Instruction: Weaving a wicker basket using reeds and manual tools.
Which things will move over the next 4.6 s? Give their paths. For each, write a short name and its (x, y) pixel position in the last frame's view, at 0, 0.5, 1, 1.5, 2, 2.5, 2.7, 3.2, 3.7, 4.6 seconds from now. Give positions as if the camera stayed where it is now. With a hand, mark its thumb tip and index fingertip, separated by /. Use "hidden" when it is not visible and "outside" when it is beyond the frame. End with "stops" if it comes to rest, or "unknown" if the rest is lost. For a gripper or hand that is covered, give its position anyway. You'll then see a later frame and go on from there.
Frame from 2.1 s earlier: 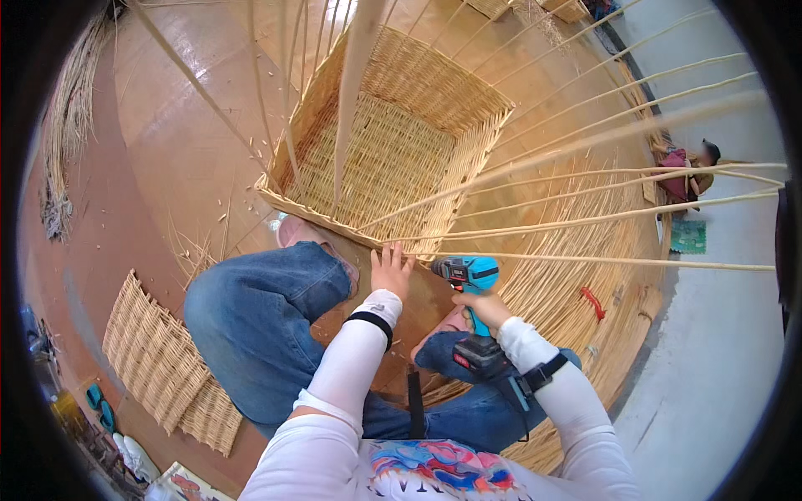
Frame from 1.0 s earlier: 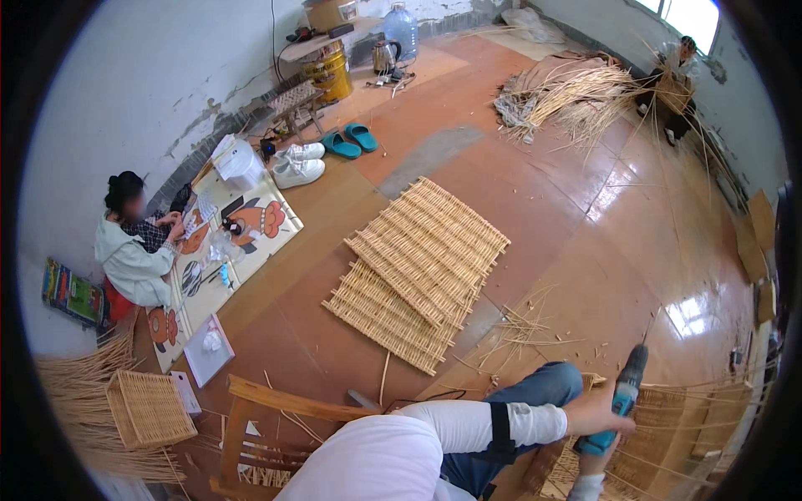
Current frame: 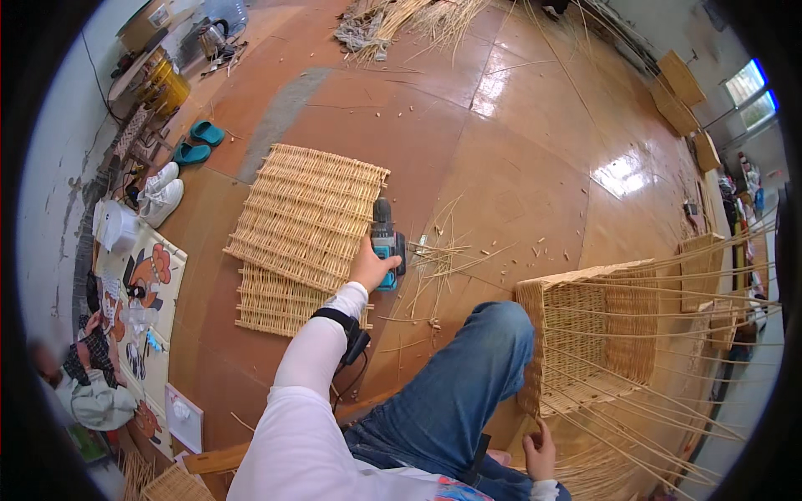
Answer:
teal cordless drill: (385, 247) (406, 238) (389, 240) (384, 238) (387, 252) (387, 252) (387, 252) hidden hidden hidden
left hand: (398, 261)/(379, 242) (420, 249)/(396, 232) (404, 252)/(383, 233) (394, 242)/(364, 223) (500, 360)/(509, 345) (501, 358)/(510, 348) (503, 363)/(513, 353) (494, 438)/(501, 430) (494, 499)/(499, 495) (500, 499)/(506, 499)
right hand: (526, 439)/(538, 422) (503, 445)/(515, 430) (501, 447)/(513, 434) (496, 449)/(504, 438) (494, 449)/(501, 442) (490, 454)/(496, 445) (499, 469)/(506, 459) (463, 497)/(456, 494) (474, 461)/(474, 461) (510, 486)/(511, 480)

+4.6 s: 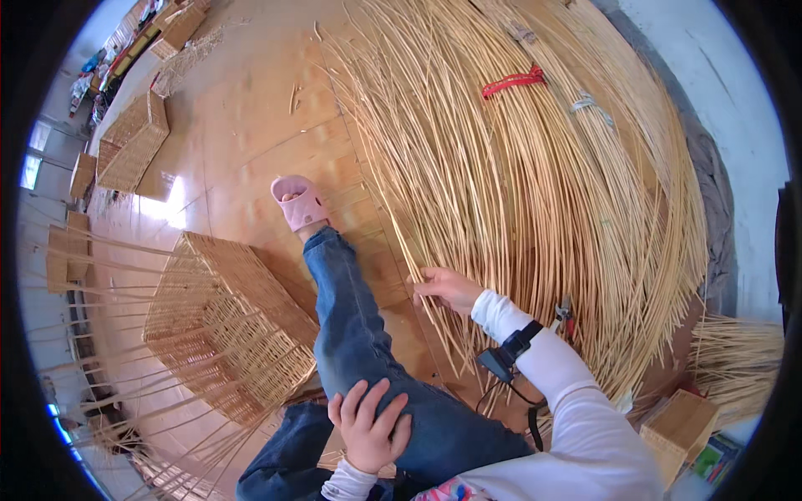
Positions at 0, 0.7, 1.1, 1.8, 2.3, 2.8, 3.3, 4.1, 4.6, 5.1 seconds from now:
small bunch of long reeds: (399, 232) (377, 284) (374, 292) (289, 300) (293, 279) (259, 274) (248, 271) (384, 269) (328, 284) (341, 292)
left hand: (401, 418)/(399, 399) (432, 396)/(443, 387) (438, 394)/(443, 385) (327, 387)/(344, 374) (325, 383)/(347, 382) (318, 383)/(345, 397) (319, 379)/(346, 398) (409, 335)/(417, 330) (368, 368)/(383, 364) (376, 369)/(385, 363)
right hand: (416, 286)/(409, 284) (388, 314)/(383, 307) (381, 316)/(377, 307) (439, 304)/(446, 302) (442, 276)/(453, 263) (442, 253)/(447, 250) (421, 247)/(427, 242) (413, 311)/(418, 315) (420, 285)/(425, 291) (413, 299)/(396, 295)

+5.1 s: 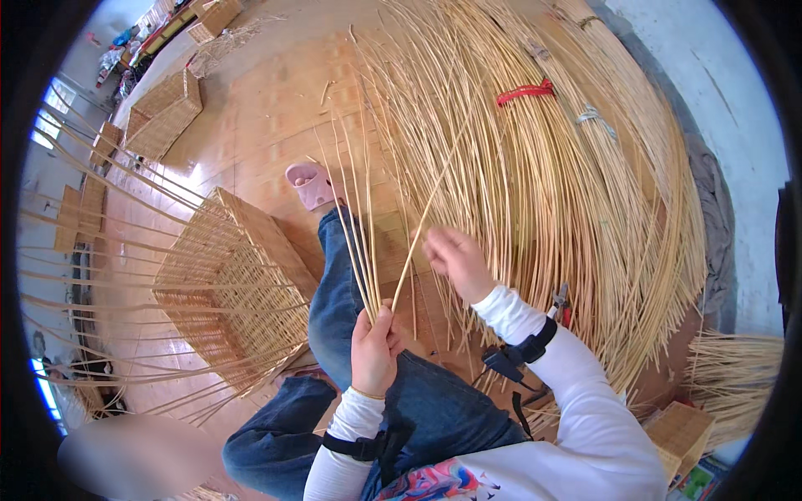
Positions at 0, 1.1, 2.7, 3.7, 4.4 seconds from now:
small bunch of long reeds: (362, 232) (299, 174) (345, 233) (263, 215) (318, 218)
left hand: (384, 307)/(392, 304) (340, 328)/(353, 327) (366, 347)/(384, 347) (315, 326)/(337, 314) (367, 315)/(372, 299)
right hand: (424, 236)/(409, 236) (426, 270)/(433, 267) (374, 275)/(343, 270) (442, 219)/(445, 217) (399, 150)/(402, 158)

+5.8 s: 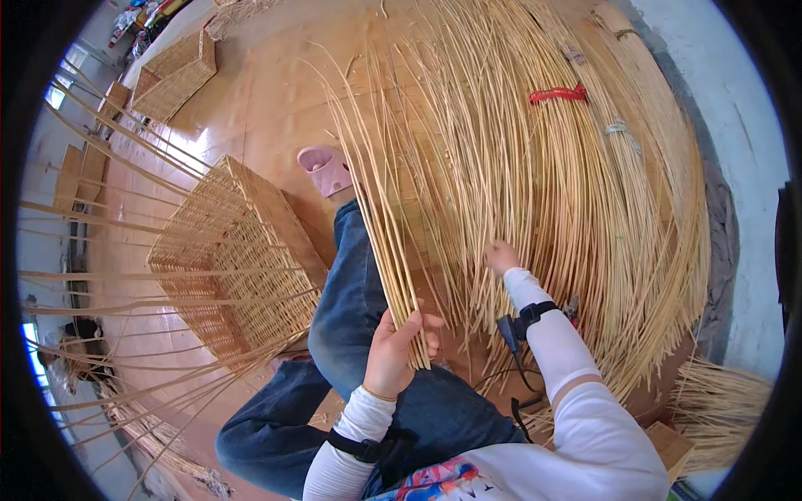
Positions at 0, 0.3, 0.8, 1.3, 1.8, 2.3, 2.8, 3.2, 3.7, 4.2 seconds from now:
small bunch of long reeds: (382, 238) (395, 227) (399, 204) (407, 216) (405, 218) (422, 215) (417, 225) (402, 247) (404, 251) (396, 234)
left hand: (415, 314)/(420, 304) (419, 312)/(425, 304) (418, 319)/(426, 311) (415, 328)/(416, 304) (424, 330)/(424, 310) (417, 326)/(424, 305) (422, 328)/(433, 308) (428, 333)/(449, 320) (430, 333)/(445, 317) (417, 333)/(423, 321)
right hand: (484, 243)/(491, 239) (443, 261)/(435, 252) (410, 274)/(399, 262) (414, 278)/(402, 267) (408, 285)/(401, 270) (415, 290)/(406, 266) (416, 291)/(408, 265) (411, 304)/(396, 274) (412, 306)/(399, 280) (470, 262)/(466, 263)

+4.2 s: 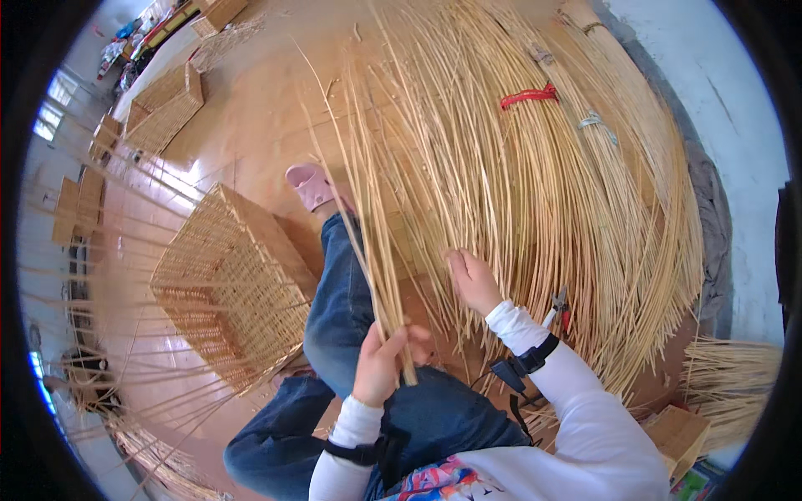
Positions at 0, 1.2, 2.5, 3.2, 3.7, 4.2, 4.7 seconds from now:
small bunch of long reeds: (373, 238) (272, 229) (327, 245) (381, 256) (389, 263) stops
left hand: (400, 329)/(406, 318) (333, 345)/(348, 334) (363, 331)/(367, 323) (419, 339)/(415, 321) (422, 331)/(421, 317) (420, 329)/(421, 313) (423, 335)/(422, 313)
right hand: (449, 262)/(447, 264) (448, 238)/(456, 236) (406, 286)/(397, 283) (397, 307)/(385, 299) (420, 280)/(413, 281) (448, 267)/(442, 265) (419, 294)/(403, 281)

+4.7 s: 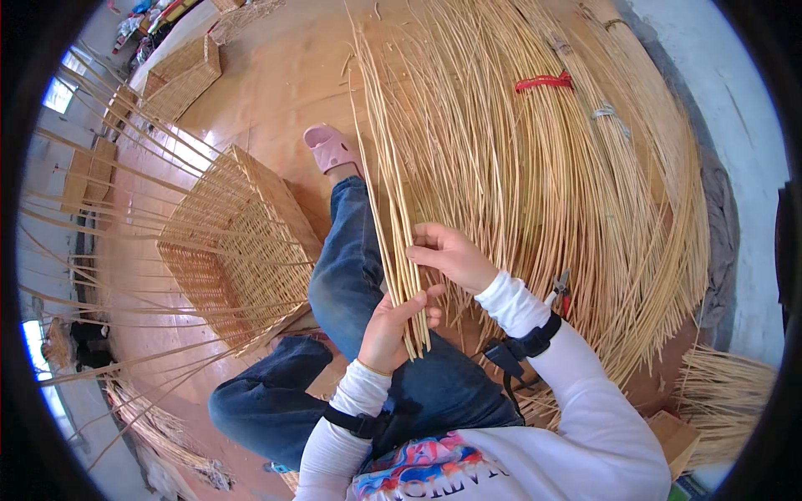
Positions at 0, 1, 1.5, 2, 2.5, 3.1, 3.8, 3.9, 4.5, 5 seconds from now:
small bunch of long reeds: (395, 219) (412, 228) (416, 225) (422, 212) (403, 217) (383, 229) (440, 331) (439, 341) (428, 322) (400, 351)
red and white handled pruning shears: (559, 292) (559, 292) (559, 292) (559, 292) (559, 292) (559, 292) (559, 292) (559, 292) (553, 301) (517, 277)
left hand: (418, 294)/(420, 274) (437, 302)/(442, 281) (435, 296)/(442, 274) (450, 297)/(450, 264) (437, 293)/(434, 264) (395, 312)/(416, 291) (389, 302)/(408, 278) (392, 295)/(412, 278) (373, 285)/(385, 275) (363, 313)/(369, 305)
right hand: (417, 253)/(403, 241) (435, 253)/(426, 242) (460, 232)/(449, 223) (476, 223)/(467, 222) (455, 241)/(452, 234) (473, 251)/(469, 219) (463, 361)/(486, 378) (452, 363)/(470, 383) (541, 305)/(569, 286) (513, 306)/(512, 276)

